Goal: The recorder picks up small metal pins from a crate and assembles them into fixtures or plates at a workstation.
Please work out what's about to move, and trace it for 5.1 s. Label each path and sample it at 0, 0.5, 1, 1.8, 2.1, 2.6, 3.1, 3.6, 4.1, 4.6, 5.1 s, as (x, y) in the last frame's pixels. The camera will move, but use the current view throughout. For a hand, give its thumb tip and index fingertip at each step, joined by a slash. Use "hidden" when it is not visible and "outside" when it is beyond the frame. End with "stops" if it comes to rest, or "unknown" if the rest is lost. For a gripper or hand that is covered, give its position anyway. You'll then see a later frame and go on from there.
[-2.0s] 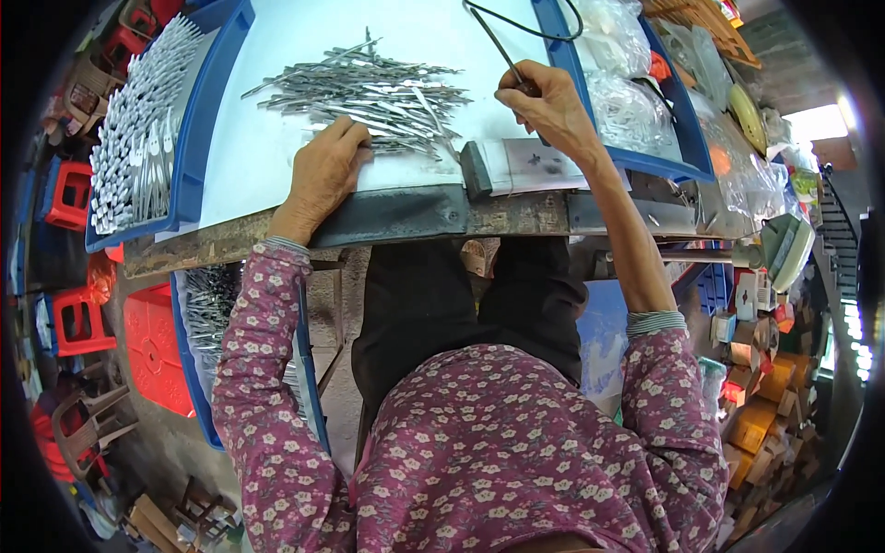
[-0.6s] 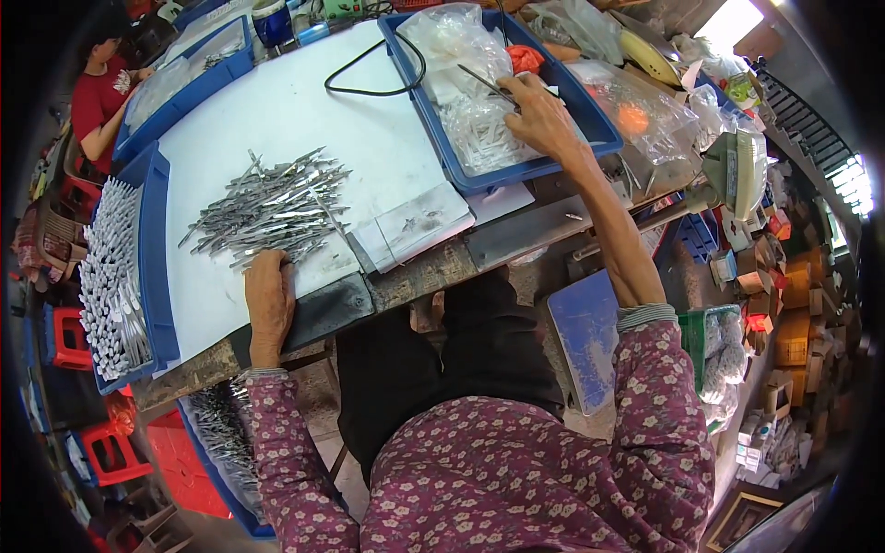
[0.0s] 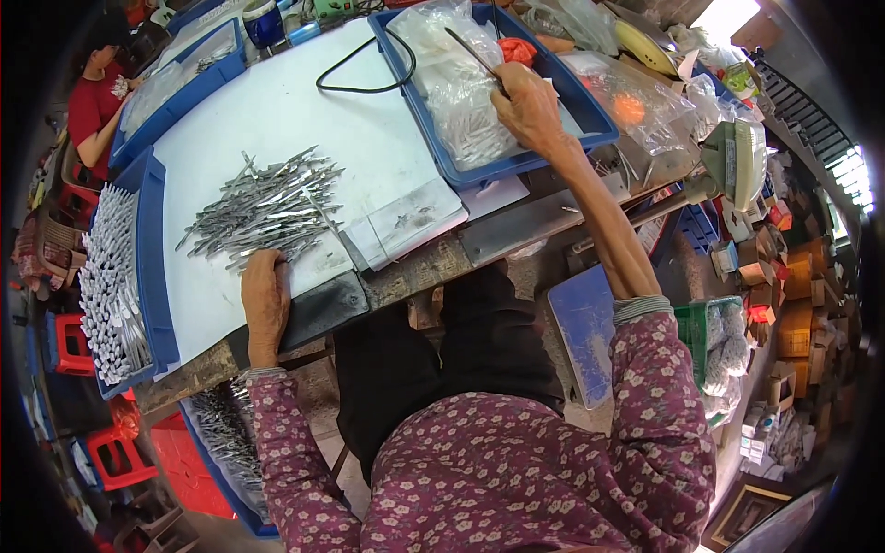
metal file with dark handle: (494, 75) (494, 86) (481, 118) (448, 152) (413, 164) (410, 172) (405, 198) (405, 258) (414, 273) (426, 268) (417, 218)
slim metal scalpel handle: hidden hidden hidden (296, 257) (343, 260) (369, 253) (379, 262) (372, 269) (377, 276) (379, 268) (385, 236)
left hand: (281, 267)/(278, 259) (281, 268)/(277, 259) (281, 270)/(278, 260) (288, 267)/(289, 261) (332, 267)/(334, 263) (363, 256)/(361, 251) (378, 266)/(366, 231) (393, 273)/(379, 229) (400, 277)/(393, 231) (393, 271)/(391, 226) (377, 241)/(369, 240)
right hand: (493, 88)/(496, 76) (496, 103)/(494, 88) (488, 133)/(493, 126) (457, 169)/(463, 166) (427, 186)/(430, 180) (413, 195)/(414, 188) (401, 232)/(401, 201) (408, 266)/(398, 257) (417, 273)/(402, 265) (435, 262)/(408, 258) (425, 219)/(408, 214)

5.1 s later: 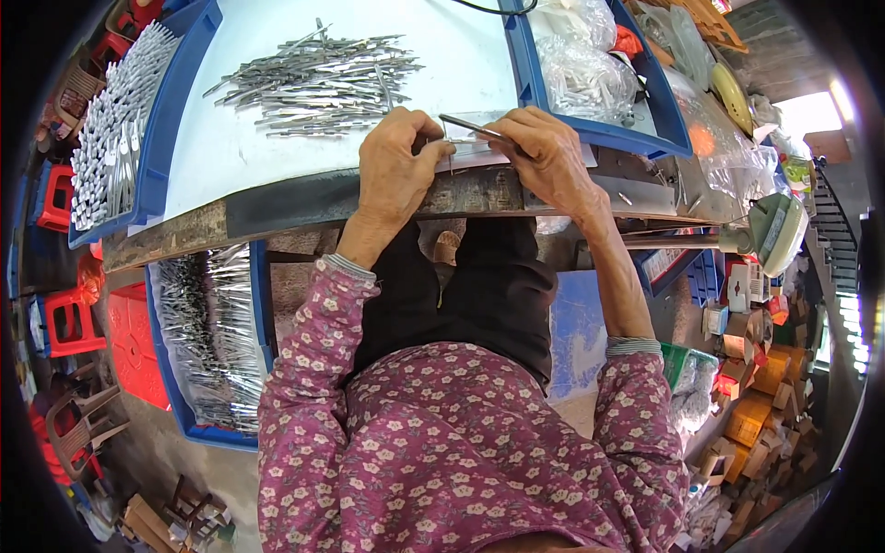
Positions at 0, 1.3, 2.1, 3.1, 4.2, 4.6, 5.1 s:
metal file with dark handle: (495, 137) (607, 105) (590, 142) (634, 125) (577, 67) (567, 77) (568, 74)
slim metal scalpel handle: (458, 140) (471, 145) (367, 126) (225, 146) stops
slim metal scalpel handle: hidden hidden hidden hidden (341, 58) (454, 115) (458, 139)
left hand: (444, 143)/(435, 139) (440, 150)/(437, 147) (359, 136)/(353, 134) (363, 83)/(383, 76) (323, 66)/(331, 52) (412, 107)/(416, 96) (426, 132)/(430, 121)
right hand: (502, 142)/(488, 129) (549, 84)/(560, 84) (563, 128)/(559, 130) (608, 123)/(601, 123) (579, 85)/(585, 86) (577, 87)/(584, 90) (582, 93)/(586, 91)

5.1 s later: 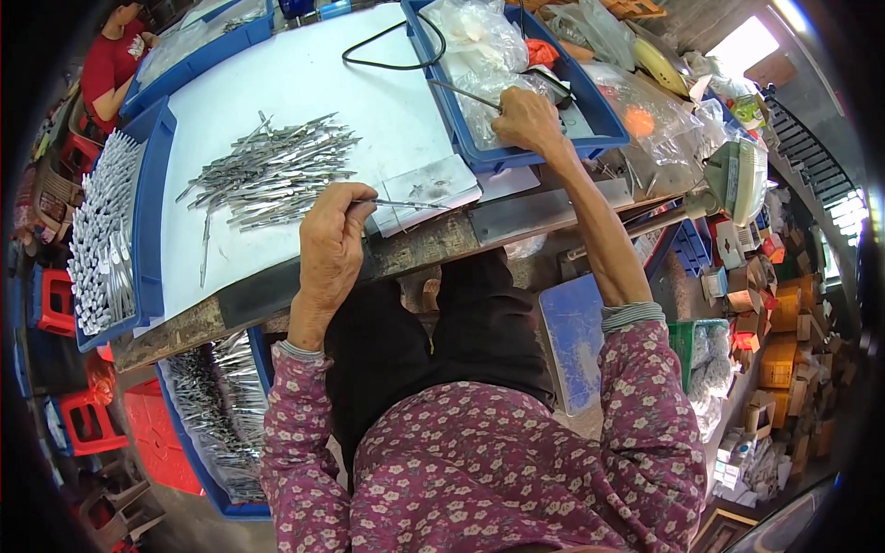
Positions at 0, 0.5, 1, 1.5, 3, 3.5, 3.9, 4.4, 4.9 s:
metal file with dark handle: (491, 105) (510, 103) (458, 207) (443, 239) (457, 153) (459, 145) (552, 127) (496, 103) (505, 108)
slim metal scalpel handle: (397, 203) (415, 203) (404, 206) (408, 221) (407, 206) (409, 207) (430, 197) (269, 211) (205, 243)
left hand: (369, 204)/(369, 195) (381, 207)/(382, 198) (393, 204)/(398, 198) (391, 215)/(400, 207) (392, 212)/(388, 210) (389, 212)/(388, 208) (405, 209)/(406, 200) (259, 232)/(257, 229) (193, 260)/(190, 262)
right hand: (507, 119)/(512, 116) (518, 128)/(521, 124) (460, 208)/(447, 197) (454, 229)/(435, 215) (403, 166)/(413, 153) (430, 172)/(449, 167) (525, 126)/(533, 128) (513, 114)/(514, 115) (510, 116)/(521, 111)

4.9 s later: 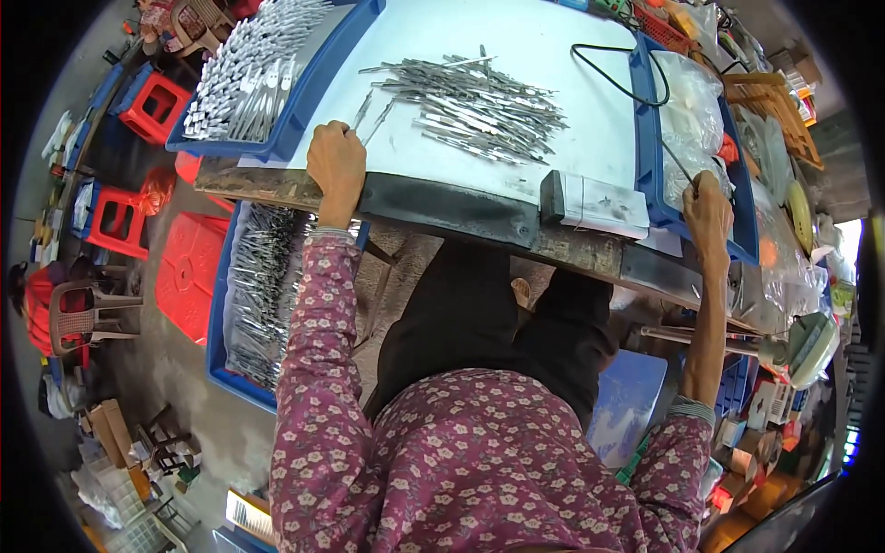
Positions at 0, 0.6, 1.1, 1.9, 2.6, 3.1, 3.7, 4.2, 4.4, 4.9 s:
metal file with dark handle: (690, 180) (649, 183) (654, 201) (647, 215) (603, 274) (605, 272) (602, 218) (647, 178) (639, 181) (641, 187)
slim metal scalpel handle: hidden hidden (434, 112) (601, 217) (600, 223) (593, 227) (588, 206) stops
left hand: (351, 131)/(345, 131) (407, 127)/(410, 117) (424, 108)/(425, 104) (584, 186)/(585, 193) (592, 197)/(591, 205) (583, 192)/(584, 205) (569, 198)/(572, 193) stops
right hand: (690, 189)/(700, 190) (616, 194)/(613, 184) (625, 203)/(619, 189) (625, 223)/(622, 194) (621, 254)/(620, 238) (620, 256)/(614, 236) (617, 221)/(613, 209) (623, 175)/(615, 161) (609, 188)/(616, 180) (613, 186)/(628, 186)

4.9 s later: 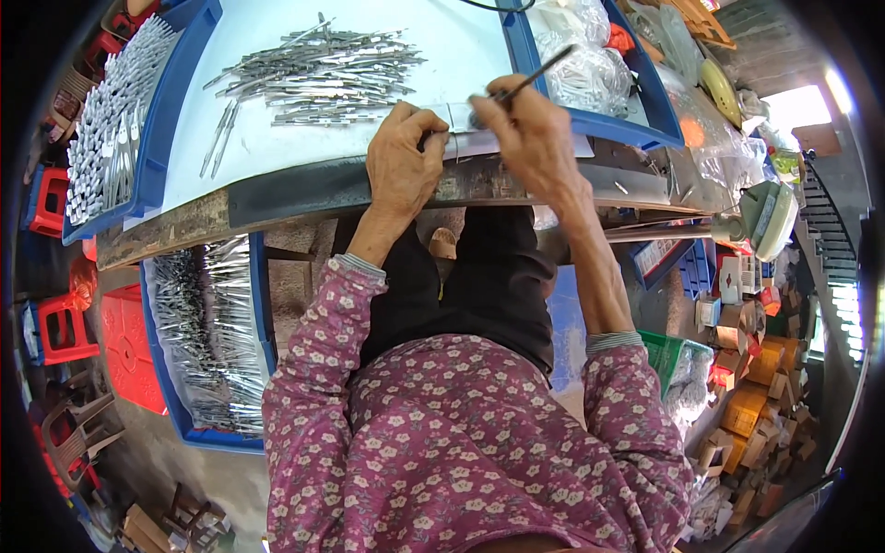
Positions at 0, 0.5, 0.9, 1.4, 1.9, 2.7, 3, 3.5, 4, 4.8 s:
metal file with dark handle: (514, 90) (591, 94) (636, 109) (562, 58) (563, 60) (580, 78) (529, 88) (503, 88) (508, 91) (523, 99)
slim metal scalpel handle: (463, 133) (477, 132) (505, 130) (380, 117) (225, 146) stops
left hand: (442, 135)/(440, 129) (440, 134)/(440, 127) (469, 133)/(472, 126) (354, 132)/(350, 129) (218, 157)/(216, 156) (266, 117)/(272, 103) (275, 112)/(281, 99) (279, 112)/(279, 99) (283, 112)/(284, 98) (276, 98)/(274, 94)
right hand: (479, 99)/(499, 94) (549, 87)/(553, 94) (610, 103)/(614, 106) (572, 76)/(573, 73) (571, 73)/(573, 71) (575, 102)/(563, 82) (536, 122)/(523, 114) (516, 116)/(510, 108) (491, 127)/(493, 122) (495, 132)/(497, 117)

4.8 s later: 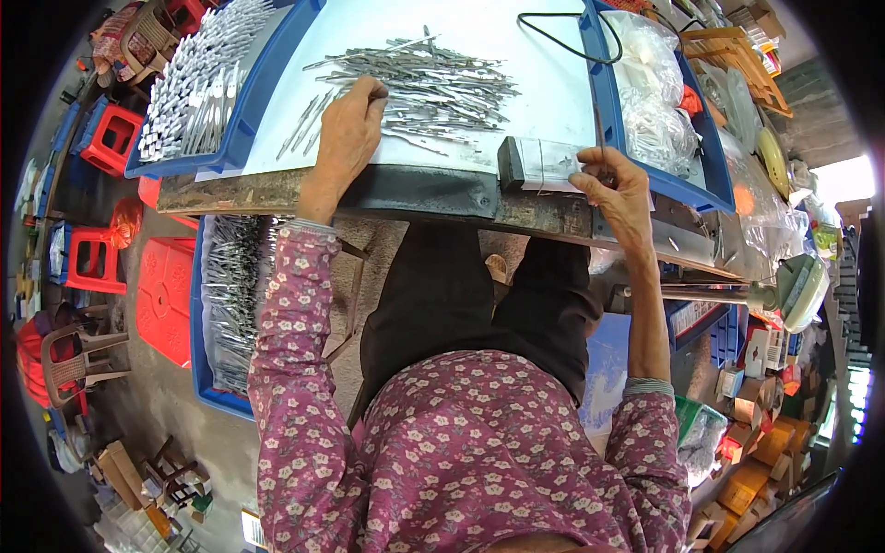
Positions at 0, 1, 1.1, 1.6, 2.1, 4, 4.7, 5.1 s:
metal file with dark handle: (602, 149) (532, 255) (533, 261) (536, 259) (565, 172) (690, 179) (635, 124) (634, 120)
slim metal scalpel handle: (383, 100) (518, 200) (521, 203) (520, 199) (548, 172) (579, 172) (384, 126) (316, 132)
left hand: (382, 100)/(380, 95) (499, 174)/(502, 178) (503, 178)/(506, 183) (508, 180)/(512, 185) (532, 167)/(531, 167) (551, 169)/(557, 162) (370, 139)/(366, 134) (298, 137)/(297, 133)
right hand: (573, 176)/(576, 162) (543, 226)/(540, 205) (543, 230)/(541, 209) (550, 241)/(540, 212) (586, 178)/(575, 164) (667, 163)/(664, 169) (640, 137)/(645, 136) (643, 133)/(645, 130)

